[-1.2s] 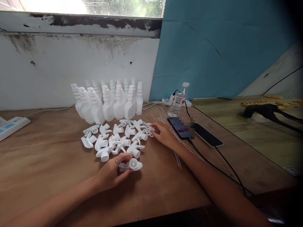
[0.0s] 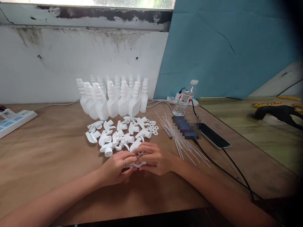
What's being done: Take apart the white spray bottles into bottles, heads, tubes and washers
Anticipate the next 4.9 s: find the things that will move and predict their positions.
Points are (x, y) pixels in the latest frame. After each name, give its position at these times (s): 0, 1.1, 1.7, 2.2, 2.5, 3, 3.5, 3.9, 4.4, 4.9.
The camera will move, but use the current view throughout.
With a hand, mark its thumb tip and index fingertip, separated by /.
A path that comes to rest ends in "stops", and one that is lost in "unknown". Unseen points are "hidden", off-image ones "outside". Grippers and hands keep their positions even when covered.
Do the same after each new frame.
white trigger spray head: (138, 161) (136, 161) (136, 162) (136, 161) (136, 161) (136, 161) (136, 162) (134, 162) (133, 164) (142, 154)
thin translucent dip tube: hidden hidden (183, 137) (163, 129) (164, 129) (165, 134) (177, 158) (167, 147) (160, 142) (136, 112)
left hand: (134, 168)/(140, 162) (134, 166)/(136, 160) (134, 166)/(139, 160) (134, 167)/(139, 154) (134, 167)/(139, 154) (134, 167)/(139, 153) (135, 167)/(138, 158) (135, 169)/(139, 153) (85, 107)/(78, 105) (83, 110)/(78, 110)
right hand: (141, 168)/(139, 165) (164, 127)/(167, 131) (175, 127)/(183, 134) (148, 144)/(144, 146) (150, 140)/(145, 143) (145, 149)/(141, 150) (140, 156)/(141, 163) (138, 157)/(141, 162) (135, 169)/(136, 163) (143, 156)/(140, 140)

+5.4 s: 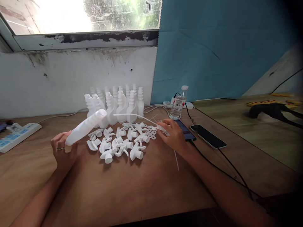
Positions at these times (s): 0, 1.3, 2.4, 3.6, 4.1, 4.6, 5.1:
white trigger spray head: (163, 130) (172, 117) (149, 120) (151, 135) (143, 135) (125, 130) (124, 131)
white plastic bottle: (84, 129) (97, 135) (148, 163) (150, 170) (140, 169) (119, 166) (119, 162)
thin translucent dip tube: (136, 115) (139, 114) (149, 153) hidden hidden hidden hidden
left hand: (78, 141)/(71, 133) (84, 145)/(79, 137) (134, 177)/(135, 160) (146, 136)/(148, 127) (137, 140)/(141, 128) (118, 132)/(122, 126) (117, 134)/(120, 127)
right hand: (160, 129)/(157, 125) (172, 119)/(166, 116) (191, 119)/(176, 116) (186, 114)/(174, 105) (151, 149)/(138, 160) (122, 146)/(120, 133) (121, 147)/(120, 138)

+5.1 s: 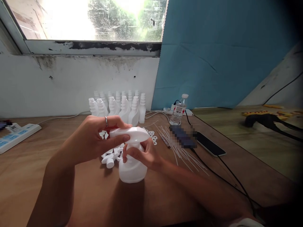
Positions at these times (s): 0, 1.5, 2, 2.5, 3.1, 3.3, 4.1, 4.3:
white trigger spray head: (99, 136) (99, 136) (99, 136) (99, 136) (99, 137) (98, 136) (93, 133) (87, 129)
white plastic bottle: (133, 165) hidden (34, 127) (38, 128) stops
right hand: (131, 151)/(128, 142) (144, 153)/(139, 142) (166, 131)/(163, 131) (156, 139)/(152, 134) (152, 142)/(149, 137) (152, 142)/(149, 137) (155, 139)/(152, 131) (156, 137)/(152, 132)

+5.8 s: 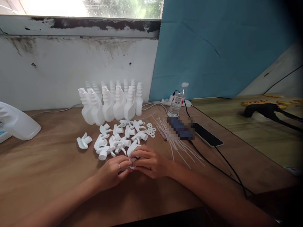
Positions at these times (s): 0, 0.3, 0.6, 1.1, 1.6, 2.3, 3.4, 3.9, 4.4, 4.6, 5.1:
white trigger spray head: (132, 164) (132, 164) (134, 164) (134, 166) (134, 167) (133, 166) (131, 166) (128, 166) (139, 148) (148, 138) (149, 138)
white plastic bottle: (87, 110) (87, 110) (87, 110) (87, 110) (87, 110) (87, 110) (87, 110) (87, 110) (77, 108) (73, 108) (70, 115)
thin translucent dip tube: hidden hidden hidden hidden (158, 112) (145, 142) (138, 184) (130, 160) (124, 108) (135, 105) (123, 112)
left hand: (130, 170)/(134, 167) (130, 169)/(134, 167) (130, 170)/(131, 169) (132, 172)/(134, 167) (131, 173)/(133, 163) (130, 172)/(134, 159) (130, 172)/(134, 159) (99, 128)/(98, 122) unknown
right hand: (136, 168)/(132, 167) (136, 168)/(132, 164) (135, 167)/(127, 163) (151, 118)/(147, 119) (153, 116)/(151, 116) (135, 158)/(134, 159) (134, 162)/(138, 167) (132, 170)/(136, 168) (141, 153)/(137, 140) (146, 140)/(146, 123) (146, 141)/(142, 127)

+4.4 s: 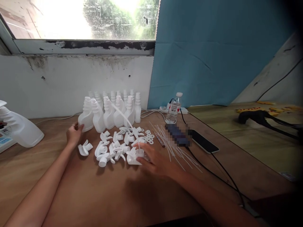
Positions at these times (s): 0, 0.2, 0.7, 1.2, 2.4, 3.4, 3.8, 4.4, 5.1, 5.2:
white trigger spray head: (138, 154) (146, 145) (147, 145) (147, 145) (154, 135) (127, 125) (121, 130) (121, 135) (124, 136) (126, 136)
white plastic bottle: (79, 117) (76, 116) (74, 123) (61, 124) (112, 140) (122, 163) (119, 162) (118, 165) (125, 168) (127, 170)
thin translucent dip tube: (124, 117) (134, 113) (122, 120) (124, 122) (123, 133) hidden hidden hidden hidden hidden
right hand: (139, 159)/(135, 147) (144, 146)/(143, 130) (144, 147)/(140, 134) (144, 147)/(140, 134) (165, 131)/(148, 131) (128, 136)/(131, 129) (127, 142)/(118, 142) (119, 148)/(120, 137) (121, 161)/(122, 154) (123, 157)/(123, 155)

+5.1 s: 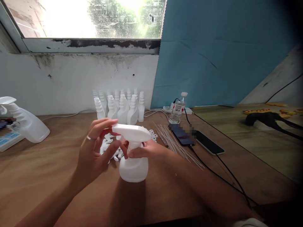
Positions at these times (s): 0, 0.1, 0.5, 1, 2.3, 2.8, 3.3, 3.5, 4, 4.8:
white trigger spray head: (133, 133) (135, 133) (128, 148) hidden (35, 105) stops
white trigger spray head: (90, 146) (90, 146) (90, 146) (90, 146) (91, 142) (141, 170) (138, 168) (136, 166) stops
white plastic bottle: (134, 165) (135, 167) (132, 181) hidden (53, 129) stops
small white ring washer: hidden hidden hidden hidden hidden hidden (154, 139) (155, 138) (157, 138) (135, 164)
left hand: (117, 141)/(117, 125) (112, 150)/(109, 134) (119, 189)/(118, 170) unknown
right hand: (127, 158)/(127, 152) (128, 155)/(129, 153) (123, 177)/(112, 163) (135, 179)/(129, 180) (154, 139)/(154, 140) (156, 139)/(155, 140) (156, 138)/(156, 140) (157, 137)/(156, 138) (157, 138)/(157, 139) (143, 167)/(137, 169)

